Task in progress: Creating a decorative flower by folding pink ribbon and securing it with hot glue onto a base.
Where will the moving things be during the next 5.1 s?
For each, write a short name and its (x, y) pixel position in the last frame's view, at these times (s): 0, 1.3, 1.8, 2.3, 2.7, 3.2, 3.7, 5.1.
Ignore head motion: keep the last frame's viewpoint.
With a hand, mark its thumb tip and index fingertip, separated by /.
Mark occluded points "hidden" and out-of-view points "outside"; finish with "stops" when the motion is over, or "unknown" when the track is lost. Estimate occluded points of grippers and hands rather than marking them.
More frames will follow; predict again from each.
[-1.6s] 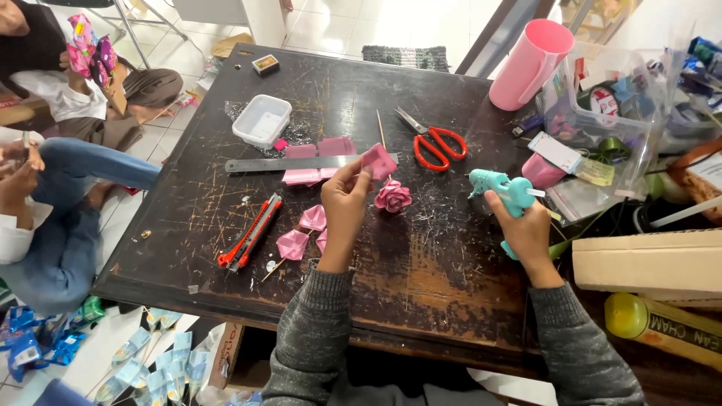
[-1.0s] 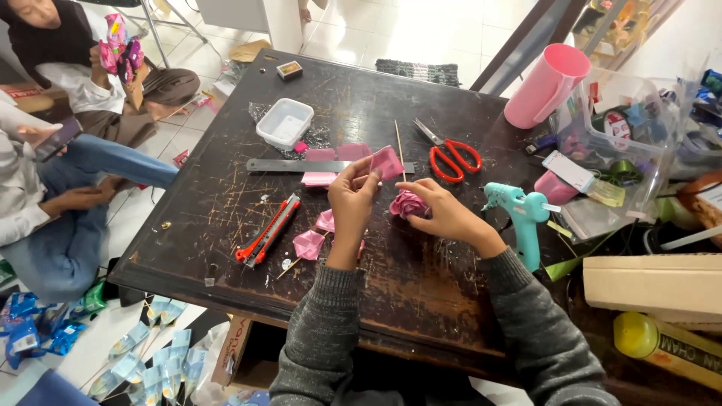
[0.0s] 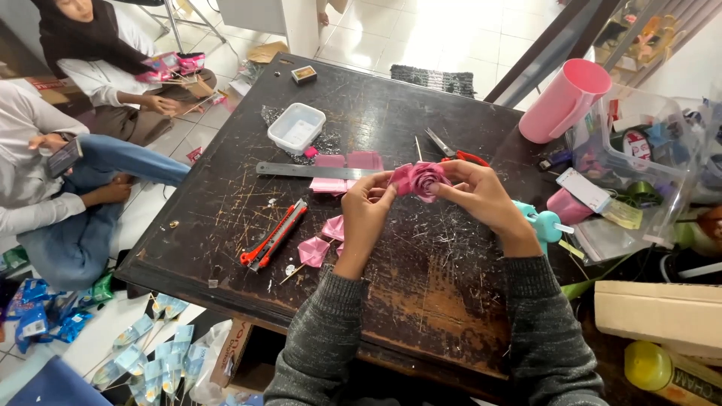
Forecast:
left hand: (397, 189)/(394, 175) (402, 185)/(403, 169) (398, 186)/(404, 170) (399, 185)/(405, 166) (403, 187)/(410, 168) (404, 191)/(412, 168) (405, 189)/(415, 168) (384, 174)/(417, 175)
right hand: (429, 189)/(428, 166) (428, 191)/(427, 168) (431, 188)/(429, 168) (430, 187)/(428, 166) (428, 187)/(426, 169) (423, 190)/(423, 172) (425, 190)/(426, 173) (419, 198)/(423, 187)

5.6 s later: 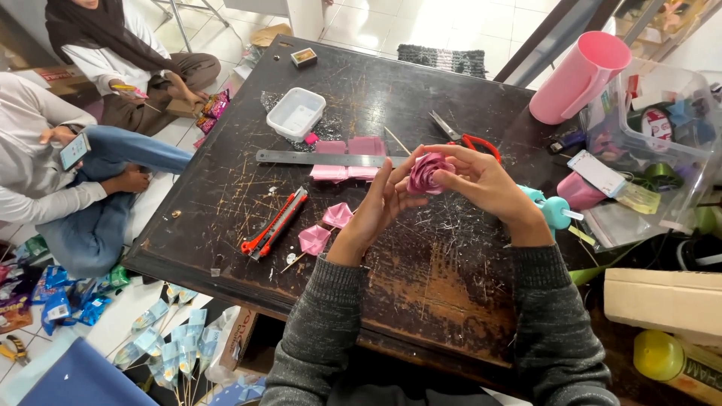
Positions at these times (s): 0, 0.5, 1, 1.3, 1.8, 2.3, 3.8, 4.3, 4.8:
teal hot glue gun: (546, 209) (546, 209) (546, 209) (546, 209) (546, 209) (546, 209) (546, 209) (547, 220) (577, 225)
pink ribbon rose on a stick: (429, 173) (429, 169) (426, 177) (421, 175) (422, 174) (419, 179) (406, 212) stops
folded pink ribbon petal: (340, 236) (340, 236) (340, 236) (340, 236) (340, 236) (340, 236) (371, 244) (456, 201) (474, 191)
left hand: (386, 159)/(424, 147) (405, 180)/(412, 161) (407, 179)/(422, 167) (395, 165)/(418, 160) (404, 175)/(417, 162) (408, 172)/(416, 162) (377, 251)/(363, 238) (452, 209)/(455, 206) (472, 204)/(469, 167)
right hand: (427, 174)/(420, 146) (427, 173)/(431, 149) (421, 182)/(427, 165) (426, 180)/(425, 160) (432, 168)/(420, 155) (421, 186)/(419, 163) (452, 249)/(454, 226) (521, 237)/(541, 225) (538, 223)/(531, 232)

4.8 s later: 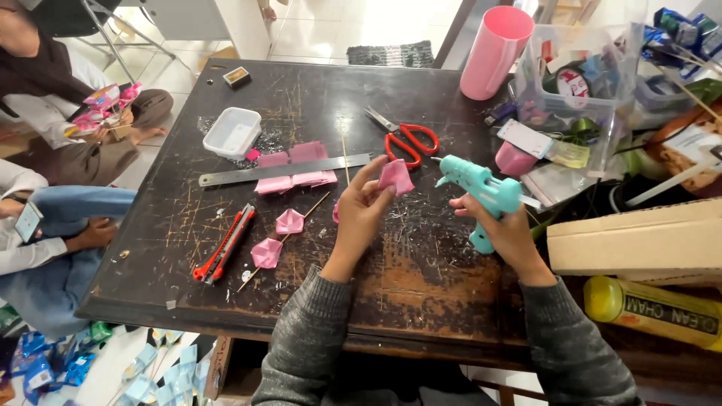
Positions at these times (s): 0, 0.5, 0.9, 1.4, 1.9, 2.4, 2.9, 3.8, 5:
teal hot glue gun: (485, 192) (452, 222) (453, 222) (459, 215) (464, 213) (461, 217) (464, 213) (463, 198) (463, 198)
pink ribbon rose on a stick: (336, 212) (336, 212) (336, 212) (336, 212) (336, 212) (336, 212) (336, 212) (339, 213) (349, 162)
folded pink ribbon petal: (396, 177) (389, 173) (392, 175) (393, 176) (404, 185) (408, 188) (395, 179) (307, 163) (326, 163)
left hand: (398, 191)/(387, 155) (395, 187)/(382, 171) (397, 188)/(386, 174) (399, 188)/(388, 176) (408, 199)/(401, 184) (412, 203)/(409, 188) (397, 194)/(390, 179) (309, 169)/(304, 158) (333, 166)/(326, 156)
right hand: (457, 197)/(456, 206) (434, 226)/(445, 227) (437, 224)/(447, 226) (444, 219)/(458, 224) (448, 218)/(464, 224) (444, 220)/(459, 225) (447, 217)/(464, 224) (347, 233)/(333, 187) (346, 168)/(349, 148)

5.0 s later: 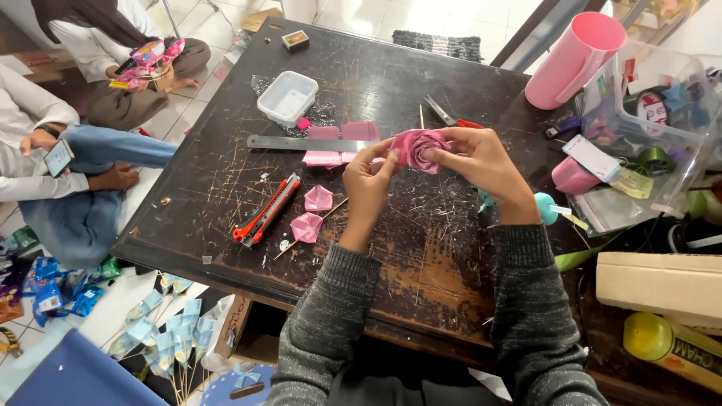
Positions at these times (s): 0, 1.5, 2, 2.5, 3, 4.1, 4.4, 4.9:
left hand: (401, 151)/(395, 139) (400, 148)/(406, 140) (380, 140)/(410, 140) (375, 141)/(415, 143) (372, 140)/(422, 138) (375, 146)/(419, 143) (367, 144)/(411, 147) (381, 140)/(417, 138)

